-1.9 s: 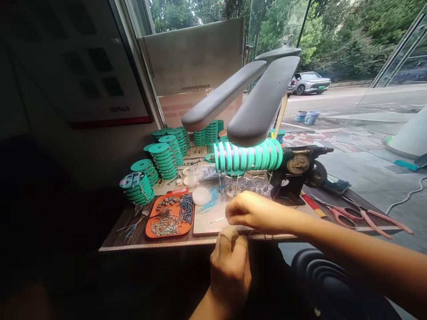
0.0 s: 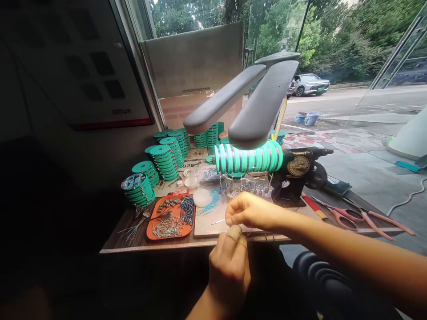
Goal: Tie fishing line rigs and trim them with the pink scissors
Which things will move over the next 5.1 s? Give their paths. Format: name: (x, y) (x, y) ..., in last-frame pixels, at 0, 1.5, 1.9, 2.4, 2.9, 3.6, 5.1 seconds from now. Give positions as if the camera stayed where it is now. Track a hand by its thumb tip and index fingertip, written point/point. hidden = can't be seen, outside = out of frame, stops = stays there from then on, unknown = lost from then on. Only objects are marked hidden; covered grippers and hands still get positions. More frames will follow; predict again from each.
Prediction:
fishing line rig with sinker: hidden hidden (258, 246) (264, 251) (260, 246) (260, 247) (272, 251)
left hand: (241, 246)/(254, 237) (245, 243)/(256, 246) (261, 251)/(259, 253) (262, 251)/(264, 260) (260, 250)/(264, 260) (264, 247)/(264, 258) (273, 262)/(274, 261)
right hand: (227, 223)/(232, 225) (230, 225)/(232, 225) (266, 270)/(256, 267) (267, 282)/(273, 295) (264, 247)/(264, 253) (267, 249)/(266, 258) (283, 254)/(276, 254)

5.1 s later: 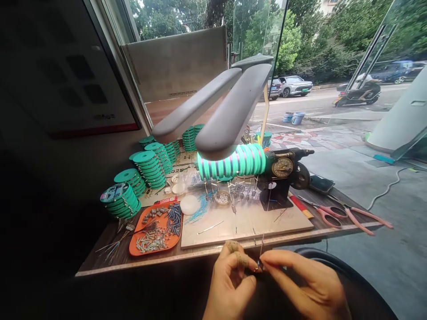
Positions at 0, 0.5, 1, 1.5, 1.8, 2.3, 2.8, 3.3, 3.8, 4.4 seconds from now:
left hand: (261, 276)/(262, 275) (259, 269)/(260, 272) (260, 270)/(260, 274) (262, 271)/(260, 273) (262, 271)/(260, 273) (260, 263)/(259, 274) (253, 281)/(257, 272) (252, 281)/(257, 272) (261, 266)/(255, 268) (260, 268)/(257, 268)
right hand: (270, 266)/(263, 267) (281, 264)/(262, 260) (277, 267)/(260, 261) (274, 268)/(258, 261) (273, 268)/(259, 260) (260, 264)/(259, 270) (257, 258)/(257, 269) (256, 260)/(254, 273) (257, 260)/(256, 267) (258, 269)/(260, 285)

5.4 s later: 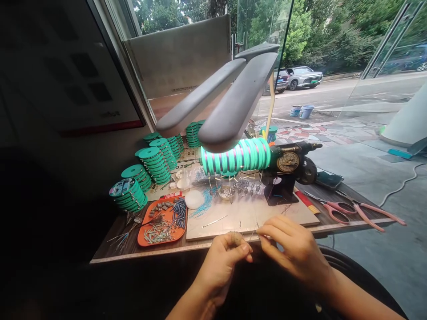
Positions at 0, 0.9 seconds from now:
fishing line rig with sinker: (256, 242) (225, 248)
thin metal needle: (215, 221) (242, 239)
left hand: (254, 245)/(247, 253) (221, 240)/(223, 241)
right hand: (263, 234)/(258, 241) (242, 243)/(242, 242)

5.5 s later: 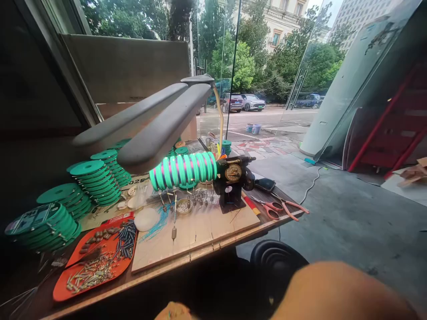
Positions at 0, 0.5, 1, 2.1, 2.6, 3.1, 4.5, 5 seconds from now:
pink scissors: (270, 207) (270, 207) (270, 207) (270, 207) (270, 207) (270, 207) hidden (274, 214)
pink-handled pliers: (288, 205) (296, 209) hidden hidden (292, 211) stops
flat red and yellow tool: (252, 205) (252, 205) (252, 205) (252, 205) (250, 207) (151, 312) (241, 213) (241, 225)
fishing line rig with sinker: hidden hidden (179, 243) (173, 241) (178, 241) (182, 242) hidden (179, 233)

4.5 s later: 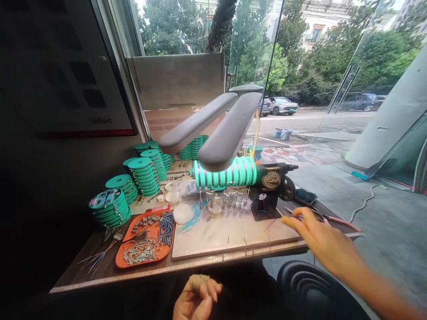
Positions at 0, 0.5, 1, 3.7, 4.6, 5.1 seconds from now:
pink scissors: hidden (314, 225) (254, 308) hidden (301, 230) (301, 230)
flat red and yellow tool: (283, 216) (287, 228) stops
fishing line rig with sinker: hidden (209, 232) (204, 245) hidden hidden (209, 229)
thin metal needle: hidden (211, 315) outside (216, 294) (206, 265) (201, 252)
right hand: (291, 219)/(287, 218) (316, 224)/(325, 238) outside/(259, 310) (283, 238)/(278, 235) (218, 219)/(213, 220) (215, 289)/(205, 293)

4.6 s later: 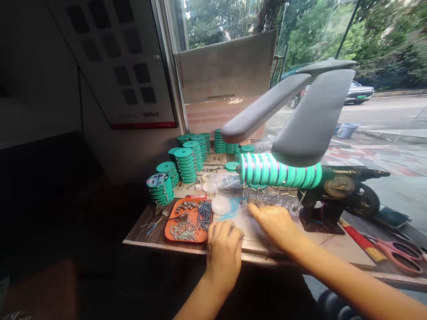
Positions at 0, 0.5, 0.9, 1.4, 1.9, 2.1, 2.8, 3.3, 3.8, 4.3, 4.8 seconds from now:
thin metal needle: (249, 253) (245, 239) stops
thin wire with blue line stoppers: hidden hidden hidden (247, 287) (242, 293) (243, 297) (248, 304) (245, 306) (241, 300) (241, 309) hidden
left hand: (236, 238)/(246, 239) (207, 232)/(213, 234) (231, 230)/(233, 231) (238, 280)/(234, 271) (232, 293)/(229, 290) (234, 297)/(235, 295) (241, 303)/(246, 313) (240, 305)/(246, 317) (241, 303)/(241, 291) (241, 302)/(242, 304) (241, 301)/(242, 301)
right hand: (259, 212)/(253, 212) (261, 279)/(246, 278) (246, 309)/(248, 318) (265, 295)/(260, 303) (259, 301)/(255, 308) (260, 304)/(256, 312) (256, 306)/(252, 313) (254, 309)/(248, 319) (286, 250)/(281, 255) (284, 224)/(281, 225) (281, 216)/(281, 221)

